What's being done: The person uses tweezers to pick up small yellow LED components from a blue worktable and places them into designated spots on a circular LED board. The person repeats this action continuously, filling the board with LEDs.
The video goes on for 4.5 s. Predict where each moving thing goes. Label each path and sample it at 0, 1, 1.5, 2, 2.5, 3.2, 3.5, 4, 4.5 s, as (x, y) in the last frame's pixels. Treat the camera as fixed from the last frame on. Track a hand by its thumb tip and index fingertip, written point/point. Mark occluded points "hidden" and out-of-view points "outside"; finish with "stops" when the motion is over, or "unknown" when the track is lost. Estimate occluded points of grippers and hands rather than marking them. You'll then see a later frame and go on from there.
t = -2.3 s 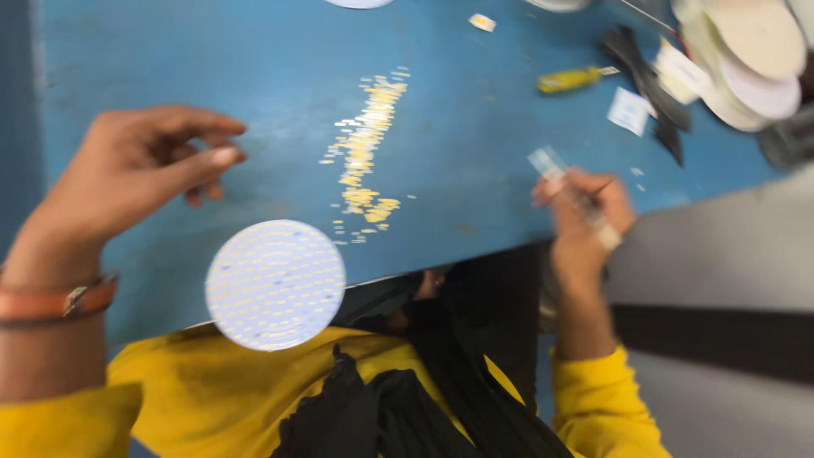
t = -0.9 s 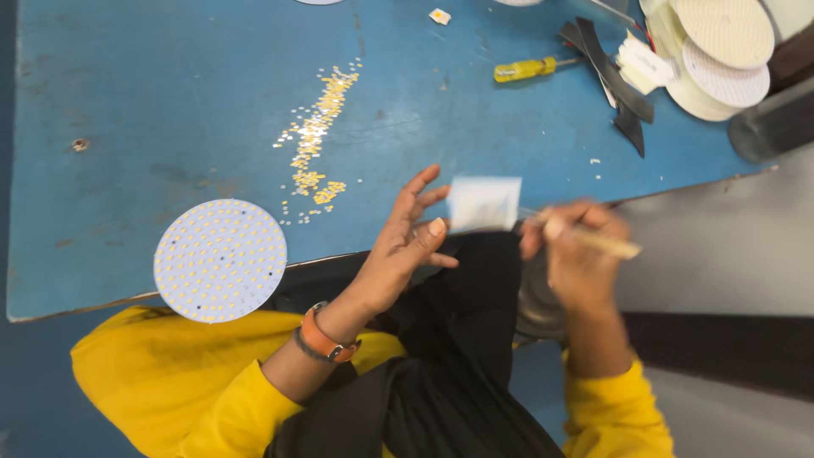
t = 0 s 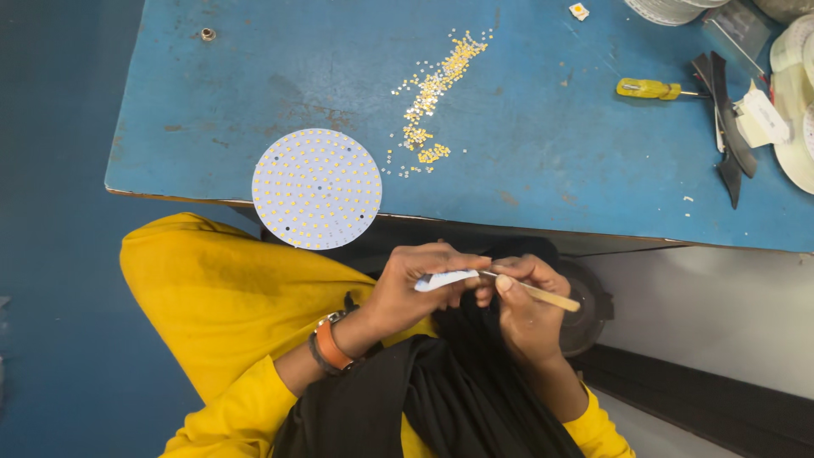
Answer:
metal tweezers: (529, 290) (548, 250) (497, 180) (474, 163) (507, 135) (468, 249) (385, 219) (364, 216) (385, 210)
white silica gel packet: (445, 280) (284, 130) (205, 58) stops
left hand: (468, 283)/(482, 259) (380, 254)/(362, 241) (151, 46)/(165, 67) (277, 226)/(305, 241) (293, 205)/(271, 248) (298, 54)/(324, 102) (303, 66)/(337, 115) (302, 68)/(343, 113) (311, 73)/(347, 112)
right hand: (502, 278)/(499, 272) (535, 240)/(535, 252) (495, 170)/(484, 160) (472, 153)/(460, 145) (504, 121)/(488, 110) (443, 246)/(447, 234) (361, 224)/(367, 207) (343, 221)/(347, 202) (362, 215)/(370, 197)

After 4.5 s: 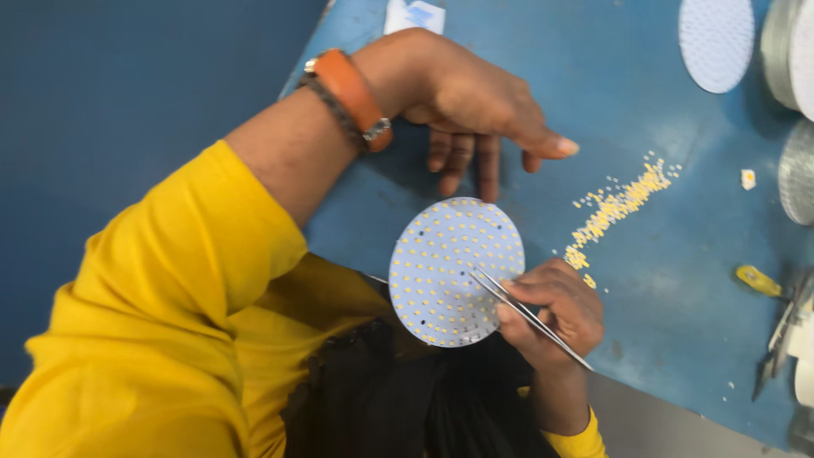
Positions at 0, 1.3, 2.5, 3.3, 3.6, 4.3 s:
metal tweezers: (532, 318) (582, 334) (616, 315) (505, 364) (554, 361) (571, 317)
left hand: (569, 155)/(524, 165) (521, 151)/(495, 163) (514, 140)/(490, 151) (541, 138)/(506, 136) (531, 143)/(504, 145) (531, 153)/(506, 160)
right hand: (497, 302)/(514, 287) (555, 310)/(568, 296) (631, 313)/(616, 318) (484, 335)/(497, 330) (532, 329)/(545, 325) (547, 291)/(562, 281)

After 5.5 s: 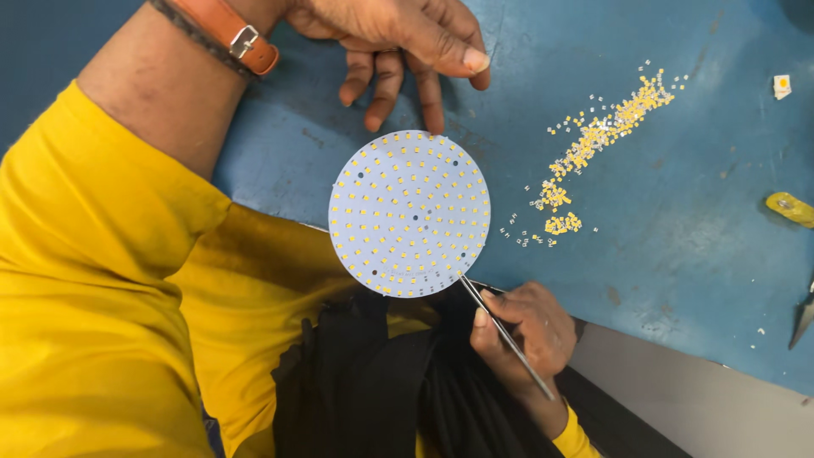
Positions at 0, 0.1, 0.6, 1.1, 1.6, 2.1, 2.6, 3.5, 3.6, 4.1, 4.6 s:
metal tweezers: (506, 337) (487, 344) (476, 341) (577, 315) (564, 309) (563, 311) (568, 325) (577, 307) (577, 305) (533, 315) (528, 319)
left hand: (473, 63)/(464, 77) (478, 64)/(467, 77) (470, 68)/(462, 75) (453, 87)/(453, 92) (441, 93)/(448, 100) (449, 91)/(450, 102) (458, 85)/(461, 83) (440, 101)/(444, 101) (438, 100)/(443, 98) (443, 94)/(450, 91) (441, 94)/(448, 89)
right hand: (477, 305)/(490, 300) (463, 310)/(475, 304) (452, 307)/(465, 304) (558, 285)/(572, 280) (541, 280)/(558, 274) (540, 283)/(556, 276) (538, 296)/(549, 290) (546, 286)/(561, 273) (546, 285)/(560, 273) (494, 308)/(502, 285) (495, 311)/(503, 289)

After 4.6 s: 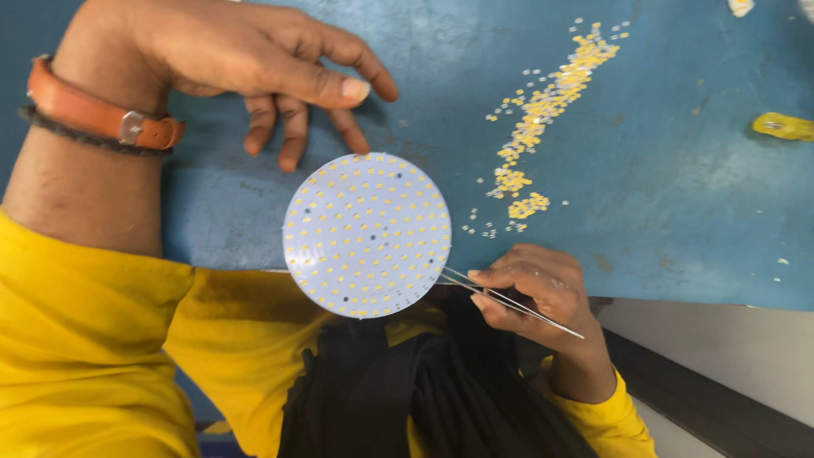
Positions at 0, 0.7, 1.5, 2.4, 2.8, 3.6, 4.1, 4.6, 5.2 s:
metal tweezers: (511, 303) (580, 276) (574, 284) (522, 307) (544, 287) (545, 276) (550, 270) (552, 269) (496, 325)
left hand: (354, 98)/(378, 86) (345, 105)/(372, 100) (350, 96)/(374, 98) (360, 95)/(391, 85) (357, 92)/(391, 92) (361, 97)/(387, 98) (360, 99)/(386, 98) (362, 100)/(389, 100) (360, 83)/(379, 74)
right hand: (476, 300)/(480, 277) (543, 264)/(559, 242) (540, 264)/(551, 255) (490, 287)/(502, 269) (518, 260)/(533, 249) (512, 255)/(524, 241) (519, 248)/(530, 234) (524, 242)/(537, 230) (461, 307)/(474, 297)

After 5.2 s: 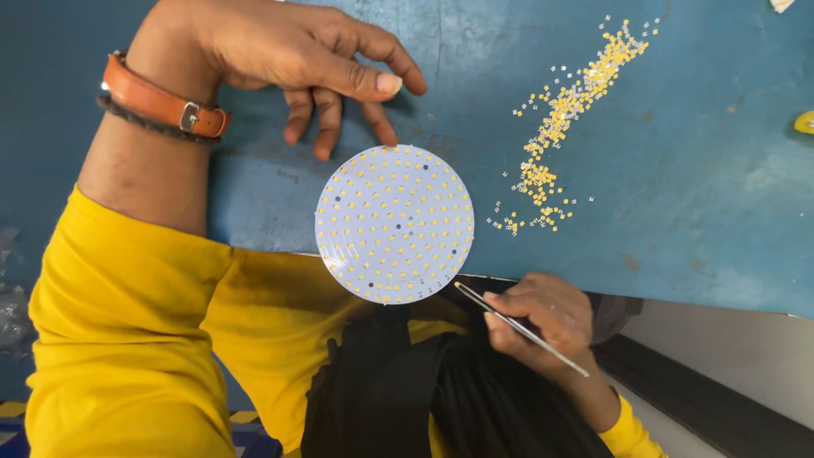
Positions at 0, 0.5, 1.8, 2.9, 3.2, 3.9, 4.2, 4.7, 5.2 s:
metal tweezers: (521, 329) (498, 332) (554, 287) (482, 344) (569, 318) (578, 290) stops
left hand: (389, 90)/(409, 81) (388, 92)/(407, 74) (394, 95)/(419, 94) (391, 83)/(409, 68) (394, 96)/(418, 93) (390, 101)/(420, 101) (392, 102)/(421, 104) (392, 105)/(422, 104) (402, 92)/(427, 86)
right hand: (486, 309)/(499, 300) (466, 307)/(481, 302) (525, 264)/(540, 249) (456, 314)/(469, 314) (544, 286)/(556, 279) (545, 263)/(564, 252) (545, 269)/(563, 254) (545, 269)/(563, 253) (558, 259)/(568, 254)

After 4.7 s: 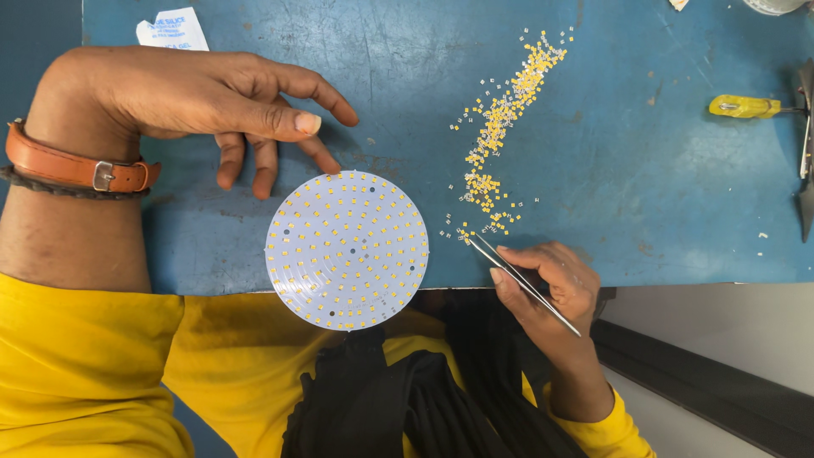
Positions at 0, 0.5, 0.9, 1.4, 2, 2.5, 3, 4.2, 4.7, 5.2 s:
metal tweezers: (525, 285) (529, 288) (533, 286) (527, 280) (448, 344) (464, 339) (535, 282) (526, 330) (562, 270) (475, 333)
left hand: (310, 130)/(348, 123) (318, 116)/(350, 105) (320, 118)/(350, 111) (325, 121)/(354, 109) (315, 99)/(335, 98) (316, 115)/(340, 104) (319, 119)/(348, 113) (330, 94)/(348, 85) (342, 101)/(356, 99) (338, 93)/(346, 76)
right hand: (491, 269)/(504, 251) (502, 258)/(511, 251) (501, 265)/(513, 255) (496, 263)/(508, 249) (420, 315)/(430, 310) (434, 316)/(447, 305) (507, 259)/(522, 248) (503, 318)/(509, 305) (576, 266)/(565, 280) (447, 310)/(458, 302)

